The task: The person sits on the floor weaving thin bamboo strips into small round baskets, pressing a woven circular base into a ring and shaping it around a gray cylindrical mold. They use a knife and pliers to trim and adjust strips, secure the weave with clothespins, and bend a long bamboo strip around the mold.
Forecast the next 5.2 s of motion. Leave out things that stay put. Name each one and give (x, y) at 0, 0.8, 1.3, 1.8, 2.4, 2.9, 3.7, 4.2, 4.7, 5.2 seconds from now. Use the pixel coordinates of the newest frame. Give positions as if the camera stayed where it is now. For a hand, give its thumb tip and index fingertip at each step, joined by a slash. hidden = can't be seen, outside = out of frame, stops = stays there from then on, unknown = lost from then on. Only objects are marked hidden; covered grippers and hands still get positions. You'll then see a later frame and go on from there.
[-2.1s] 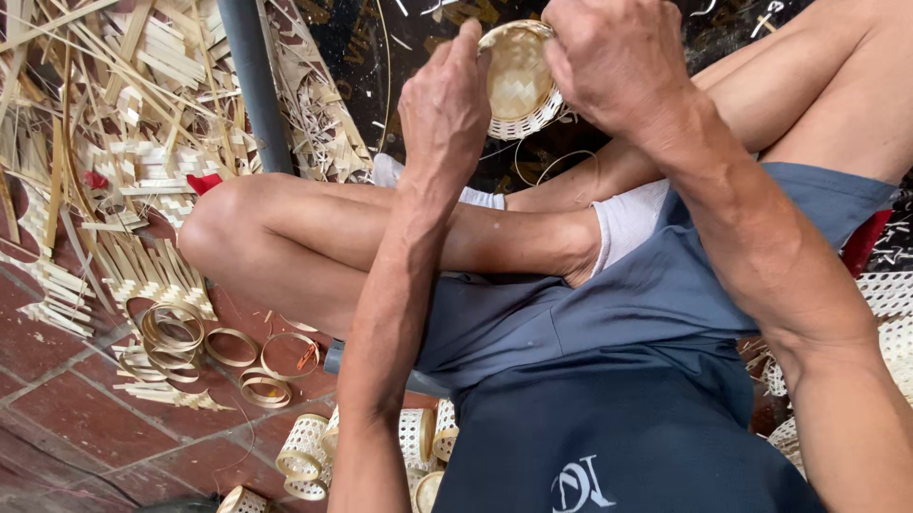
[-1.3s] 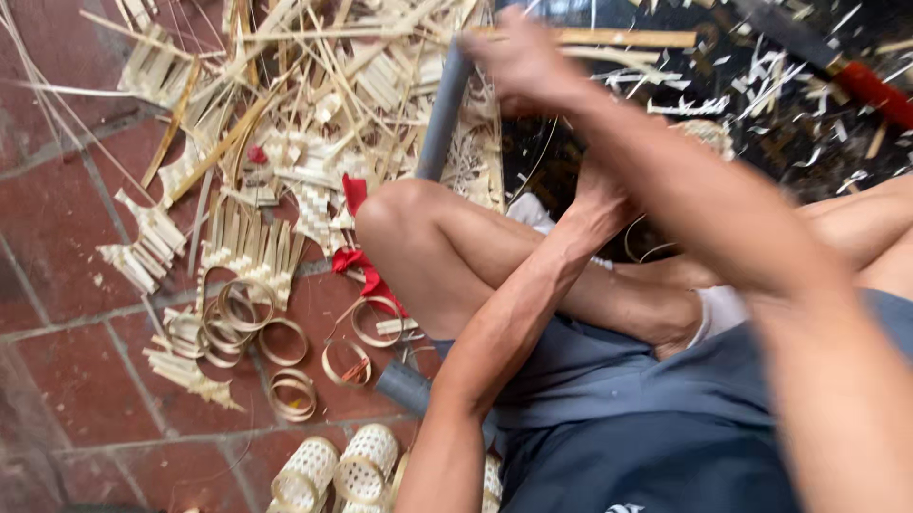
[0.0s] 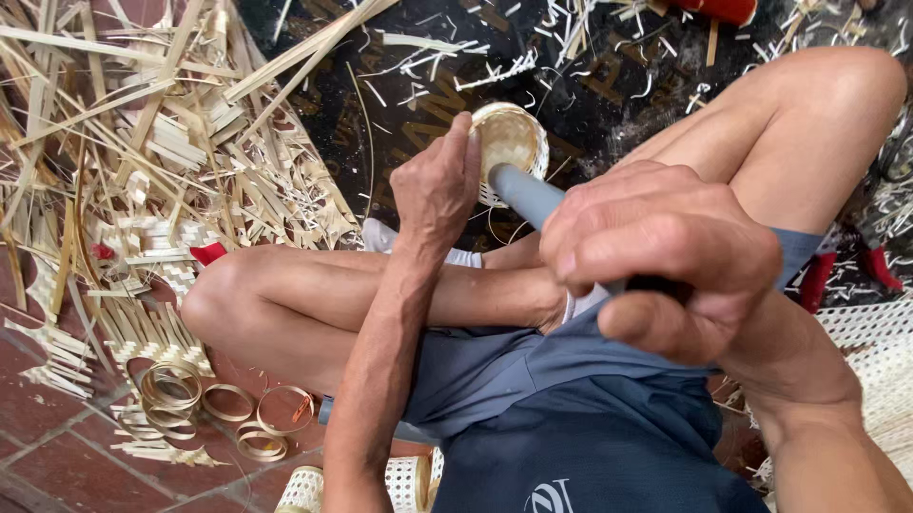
small woven bamboo basket: (506, 151) (511, 147) (522, 149) (506, 139) (510, 158) (415, 152) (425, 154) (471, 137) hidden hidden
gray plastic pipe: (549, 211) (511, 250) (501, 238) (548, 223) (762, 170) (611, 74) (634, 72) (678, 87) hidden hidden
left hand: (476, 136)/(467, 114) (472, 129)/(464, 117) (487, 137)/(477, 152) (487, 154)/(477, 167) (467, 141)/(464, 126) (398, 171)/(431, 150) (408, 194)/(442, 153) (431, 125)/(423, 105) (427, 168)/(429, 148) (421, 172)/(424, 161)
right hand: (606, 304)/(573, 258) (576, 224)/(531, 205) (577, 221)/(541, 197) (564, 203)/(542, 191) (782, 192)/(779, 168) (479, 111)/(494, 83) (502, 92)/(520, 83) (649, 52)/(656, 65) (463, 203)/(437, 194) (440, 201)/(406, 207)

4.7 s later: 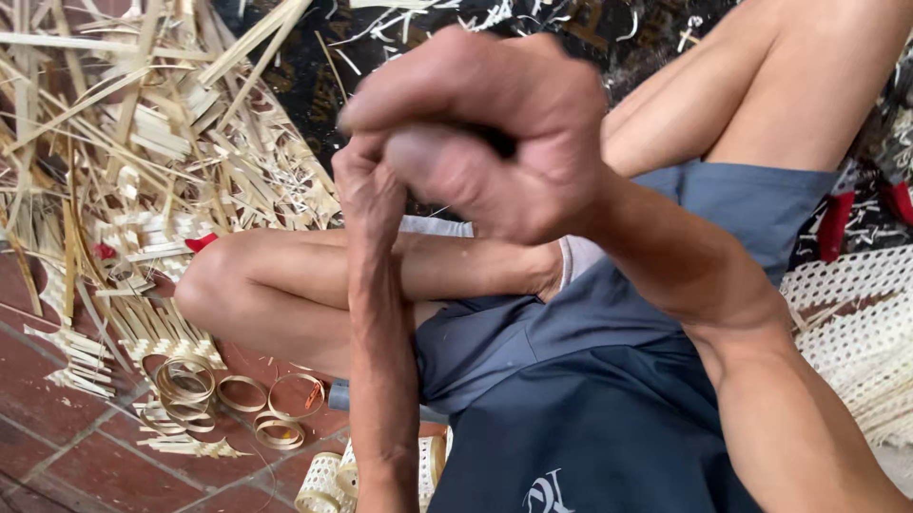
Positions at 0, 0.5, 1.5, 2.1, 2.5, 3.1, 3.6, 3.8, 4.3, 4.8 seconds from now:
small woven bamboo basket: hidden hidden (459, 88) (472, 137) (478, 139) (458, 107) (462, 110) (461, 109) (422, 96) (436, 88)
gray plastic pipe: hidden hidden hidden outside (589, 15) stops
left hand: (411, 131)/(412, 111) (406, 138)/(409, 127) (421, 127)/(425, 120) (431, 131)/(422, 100) (439, 136)/(446, 109) (455, 131)/(447, 107) (449, 124)/(451, 101) (453, 133)/(450, 104) (440, 139)/(423, 96) (391, 103)/(373, 80)
right hand: (417, 125)/(385, 115) (393, 126)/(352, 131) (425, 171)/(386, 173) (505, 1)/(533, 3) (519, 81)/(506, 90) (500, 116)/(505, 109) (490, 104)/(505, 108) (488, 100)/(509, 104) (494, 103)/(504, 88) (503, 46)/(506, 36)

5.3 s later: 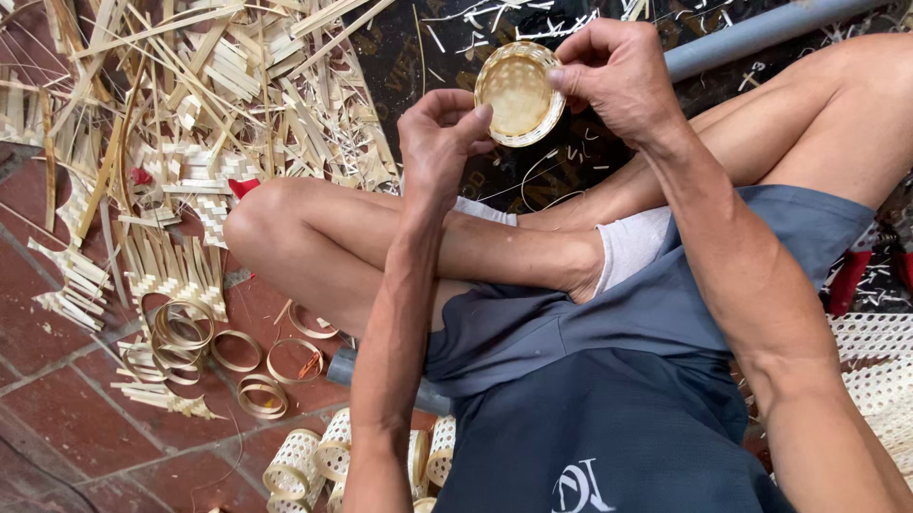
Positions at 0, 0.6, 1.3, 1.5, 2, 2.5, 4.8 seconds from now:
small woven bamboo basket: (519, 94) (527, 92) (528, 93) (525, 96) (525, 92) (532, 100) (486, 122)
left hand: (486, 104)/(478, 99) (503, 117)/(476, 83) (506, 52)/(495, 49) (509, 50)/(496, 59) (483, 80)/(478, 71) (496, 109)/(489, 93) (342, 107)/(331, 94)
right hand: (549, 70)/(556, 64) (546, 65)/(549, 47) (540, 50)/(553, 52) (531, 40)/(547, 46) (576, 63)/(576, 56) (561, 102)/(571, 75) unknown

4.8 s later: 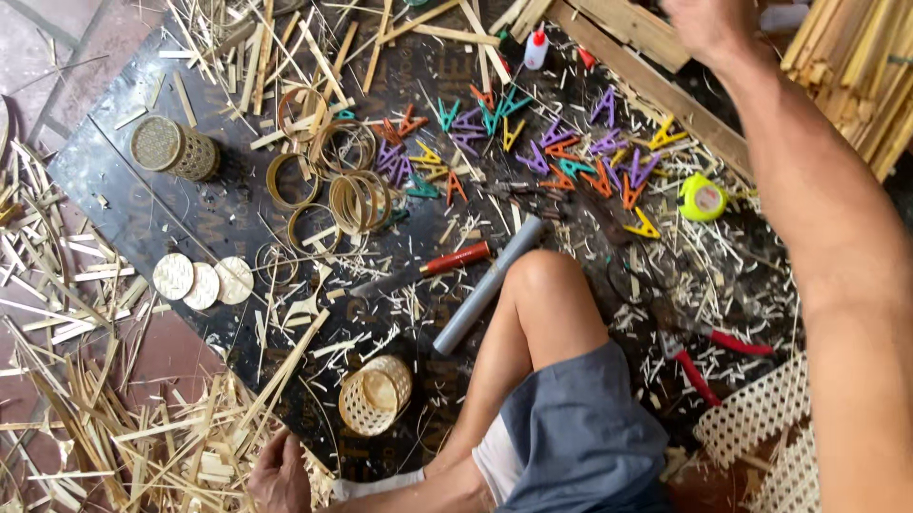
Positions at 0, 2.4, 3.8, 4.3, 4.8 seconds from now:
long yellow bamboo strip: hidden hidden (616, 187) (688, 222) (649, 194)
long pale bamboo strip: hidden hidden (623, 178) (723, 184) outside
left hand: (291, 432)/(285, 425) (329, 366)/(318, 349) (624, 101)/(602, 115) (722, 179)/(710, 174) (647, 173)/(666, 176)

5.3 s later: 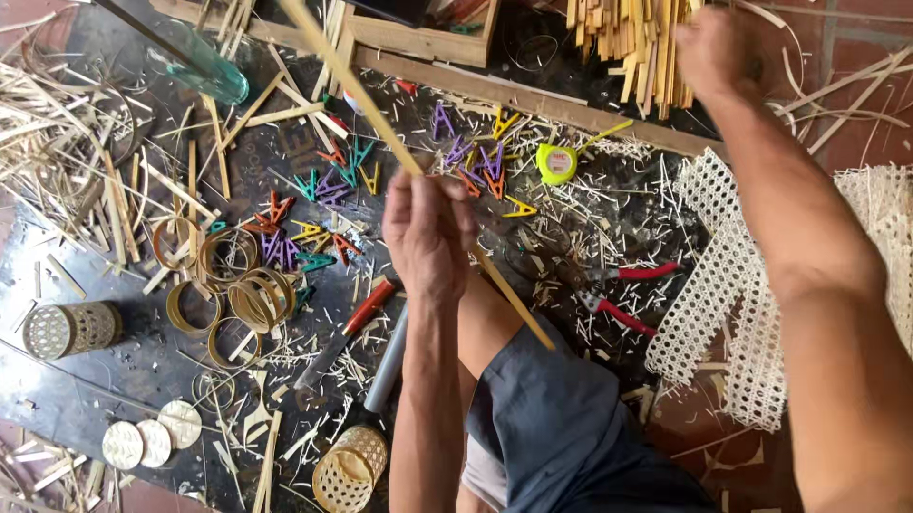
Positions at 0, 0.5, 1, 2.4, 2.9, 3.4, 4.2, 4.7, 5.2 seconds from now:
red-handled shears: (616, 291) (616, 291) (616, 291) (616, 291) (616, 291) (616, 291) (616, 291) (591, 291) (593, 336)
long yellow bamboo strip: (414, 171) (395, 167) (448, 183) (260, 188) (228, 219) (257, 258) outside outside (284, 439)
left hand: (418, 184)/(430, 163) (410, 168)/(421, 148) (412, 139)/(435, 136) (327, 216)/(312, 196) (210, 221)/(236, 184) (124, 245)/(151, 242) outside (239, 507)/(244, 493) (308, 406)/(309, 394)
right hand: (667, 22)/(682, 34) (605, 137)/(606, 131) (515, 301)/(506, 271) (371, 231)/(339, 216) unknown

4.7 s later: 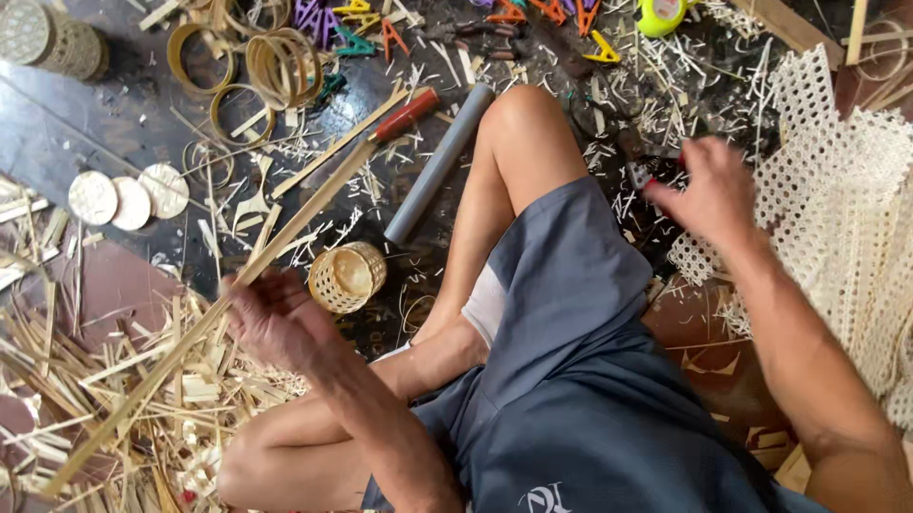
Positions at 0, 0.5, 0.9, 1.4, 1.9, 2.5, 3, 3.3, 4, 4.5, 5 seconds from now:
red-handled shears: (656, 171) (656, 204) (637, 204) (632, 192) (644, 159) hidden hidden hidden hidden (609, 244) (661, 209)
long yellow bamboo strip: (211, 316) (295, 225) (345, 209) (337, 225) (140, 305) (96, 347) (169, 306) (176, 292) (133, 295) (241, 188) (497, 197)
short bamboo strip: (340, 144) (340, 144) (340, 144) (340, 144) (340, 144) (327, 127) (233, 206) (199, 301) hidden hidden hidden
left hand: (225, 292)/(232, 281) (329, 198)/(332, 186) (381, 190)/(388, 179) (394, 200)/(398, 183) (184, 281)/(187, 269) (178, 329)/(149, 321) (218, 300)/(194, 292) (228, 293)/(210, 287) (215, 288)/(193, 284) (254, 275)/(248, 251) (455, 239)/(454, 226)
right hand: (657, 188)/(690, 144) (650, 224)/(651, 218) (609, 247)/(605, 191) (592, 220)/(597, 193) (645, 181)/(678, 150) (328, 139)/(334, 126) (265, 166)/(263, 161) (245, 295)/(225, 296) (267, 287)/(266, 284) (297, 322)/(289, 320) (651, 231)/(695, 170)

